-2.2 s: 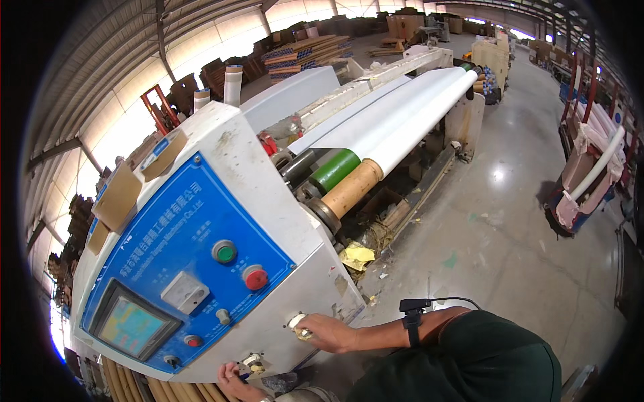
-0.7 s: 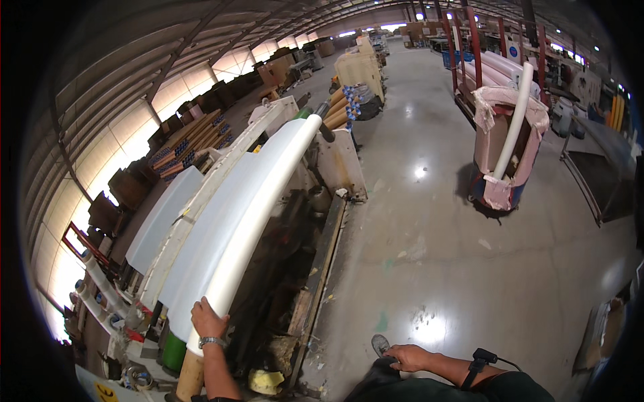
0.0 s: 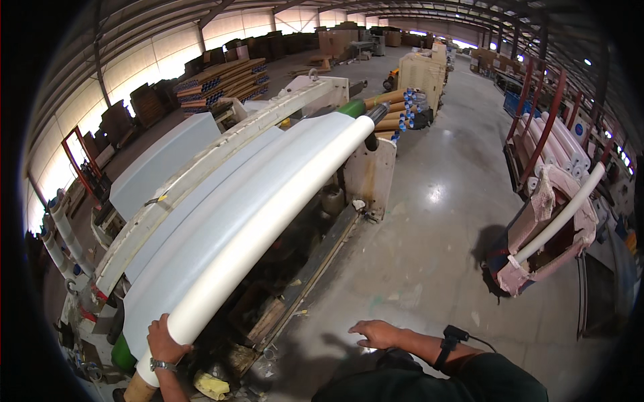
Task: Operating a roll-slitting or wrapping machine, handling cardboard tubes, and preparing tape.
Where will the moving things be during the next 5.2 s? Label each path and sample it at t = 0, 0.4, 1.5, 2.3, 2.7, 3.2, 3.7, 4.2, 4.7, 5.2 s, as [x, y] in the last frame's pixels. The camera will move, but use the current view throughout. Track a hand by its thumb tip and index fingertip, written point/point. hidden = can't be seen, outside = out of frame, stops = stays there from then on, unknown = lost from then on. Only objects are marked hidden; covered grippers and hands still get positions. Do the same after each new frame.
wound roll of white material: [264, 223] [291, 194] [213, 254] [185, 290] [182, 284] [220, 247] [295, 265] stops
yellow-handled knife: [156, 200] [156, 200] [156, 200] [156, 200] [152, 203] [206, 185] [177, 272] [141, 336] [135, 359] [137, 364]
wide white sheet: [226, 211] [226, 211] [226, 211] [226, 211] [226, 211] [226, 211] [226, 211] [220, 245] stops
left hand: [189, 349]/[166, 318] [187, 354]/[165, 327] [182, 336]/[167, 333] [195, 338]/[172, 327] [200, 350]/[178, 340] [190, 346]/[176, 337] [169, 360]/[156, 350] [143, 355]/[132, 344] [139, 358]/[135, 352] [140, 361]/[135, 354]
right hand: [360, 342]/[351, 330] [311, 234]/[298, 208] [284, 221]/[277, 205] [214, 203]/[214, 191] [164, 196]/[169, 202] [211, 188]/[214, 189] [190, 275]/[195, 277] [163, 326]/[163, 325] [150, 352]/[149, 352] [158, 359]/[154, 358]

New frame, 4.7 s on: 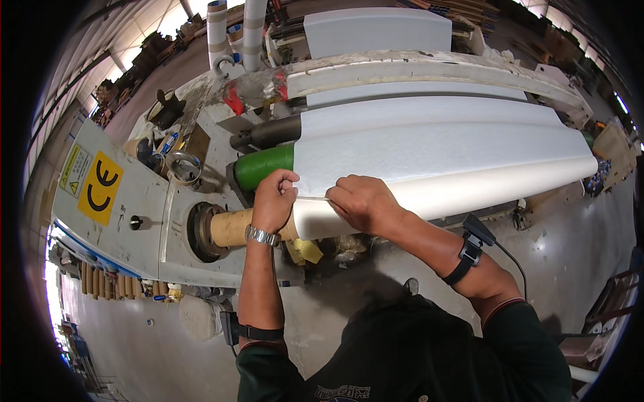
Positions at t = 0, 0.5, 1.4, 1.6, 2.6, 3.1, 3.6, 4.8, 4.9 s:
yellow-handled knife: [322, 199] [325, 209] [309, 210] hidden hidden hidden hidden [441, 65] [441, 65]
wide white sheet: [428, 141] [426, 143] [427, 138] [432, 138] [464, 142] [510, 133] [507, 134] [492, 135] [491, 132]
left hand: [294, 191]/[294, 182] [295, 196]/[296, 184] [290, 195]/[291, 189] [291, 194]/[292, 189] [422, 208]/[417, 176] [412, 177]/[398, 173] [386, 181]/[370, 182] [418, 188]/[414, 182] [416, 188]/[413, 182]
right hand: [339, 200]/[340, 199] [348, 215]/[348, 212] [339, 227]/[331, 222] [321, 226]/[321, 221] [510, 186]/[509, 187] [561, 172]/[562, 170] [584, 164]/[584, 165] [459, 80]/[451, 75] [467, 84]/[461, 78]

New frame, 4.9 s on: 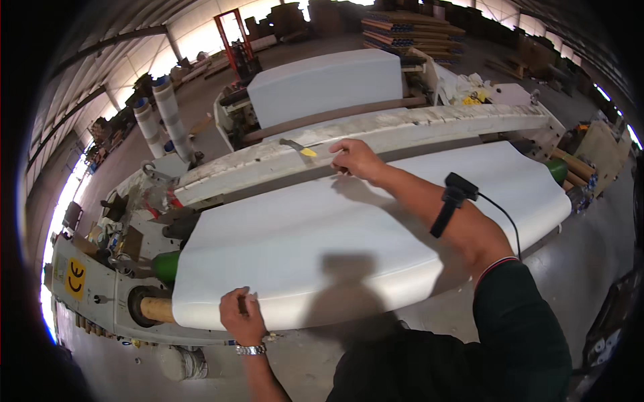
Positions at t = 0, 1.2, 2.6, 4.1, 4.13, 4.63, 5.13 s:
wound roll of white material: [382, 293] [382, 293] [454, 259] [571, 191] [572, 192] [587, 181] [622, 215]
wide white sheet: [362, 221] [367, 206] [397, 180] stops
left hand: [249, 298]/[246, 293] [250, 270]/[244, 265] [228, 287]/[212, 281] [536, 195]/[530, 190] [538, 194]/[532, 189] unknown
right hand: [339, 160]/[335, 153] [526, 182]/[528, 180] [487, 264]/[494, 229] [588, 183]/[593, 181] [589, 182]/[593, 182] [601, 181]/[594, 173] [628, 222]/[623, 215]

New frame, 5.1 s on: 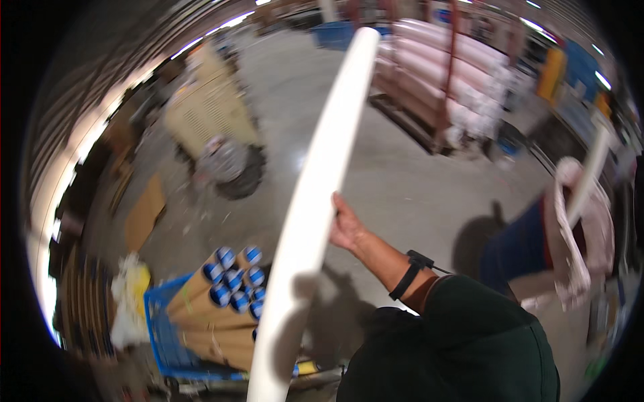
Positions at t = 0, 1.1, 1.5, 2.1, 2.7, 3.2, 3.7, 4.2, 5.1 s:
wound roll of white material: [312, 216] [590, 129] [597, 223] stops
long brown cardboard tube: hidden hidden hidden [199, 283] [199, 283] [199, 283] [199, 283] [197, 293] [290, 276]
left hand: outside [379, 309]/[382, 315] [371, 337]/[368, 337] [338, 337]/[332, 339] [251, 321]/[242, 328] [225, 308]/[209, 301] [228, 317]/[208, 315] [216, 299]/[213, 296] [383, 290]/[373, 316]
right hand: [337, 194]/[311, 197] [602, 142]/[586, 123] [560, 154]/[552, 151] [473, 285]/[472, 283] [382, 220]/[382, 220] [341, 210]/[342, 209] [335, 219]/[336, 218] [259, 251]/[253, 252] [324, 252]/[302, 267]

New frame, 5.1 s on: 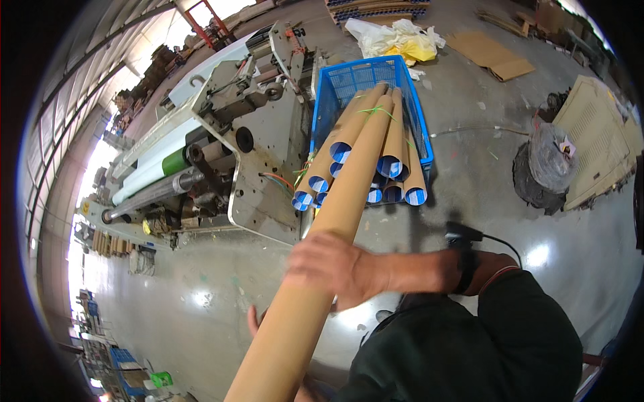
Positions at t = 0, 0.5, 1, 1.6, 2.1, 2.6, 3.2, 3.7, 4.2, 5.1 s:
long brown cardboard tube: [322, 256] [296, 327] [307, 320] [307, 240] [348, 173] [328, 179] [315, 185] [273, 179] [217, 162] [162, 188]
left hand: [262, 334]/[253, 313] [251, 383]/[234, 353] outside [183, 298]/[186, 283] [244, 171]/[250, 169] [216, 170]/[222, 170] [217, 168]/[221, 170] [170, 191]/[178, 184] [232, 307]/[233, 307] [199, 317]/[200, 319]
right hand: [318, 307]/[289, 285] outside [363, 210]/[341, 221] [458, 126]/[439, 122] [523, 163]/[513, 164] [511, 129]/[502, 133] [459, 124]/[471, 118] [362, 134]/[361, 136] [200, 187]/[188, 165] [131, 208]/[131, 197]

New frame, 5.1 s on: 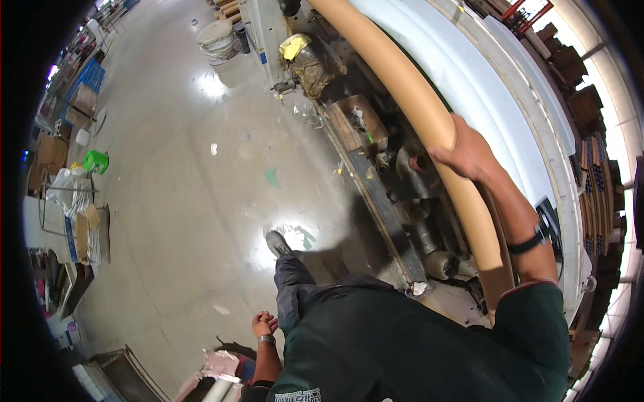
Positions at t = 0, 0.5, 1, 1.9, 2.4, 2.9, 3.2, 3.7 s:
long brown cardboard tube: [402, 85] [415, 78] [384, 103] [387, 165] stops
wide white sheet: [478, 95] [478, 95] [478, 95] [457, 122] [454, 117] [441, 122] [445, 115] [465, 144]
blue-handled valve lever: hidden hidden hidden outside outside [269, 39] [269, 39] hidden
left hand: [266, 311]/[263, 310] [209, 178]/[207, 179] [240, 106]/[237, 106] outside outside outside [261, 5]/[264, 2] unknown
right hand: [437, 153]/[453, 123] [409, 107]/[432, 81] [356, 14]/[378, 8] [373, 3]/[396, 4] [370, 5]/[393, 2] [365, 4]/[396, 6] [361, 1]/[394, 5] outside/[389, 3]

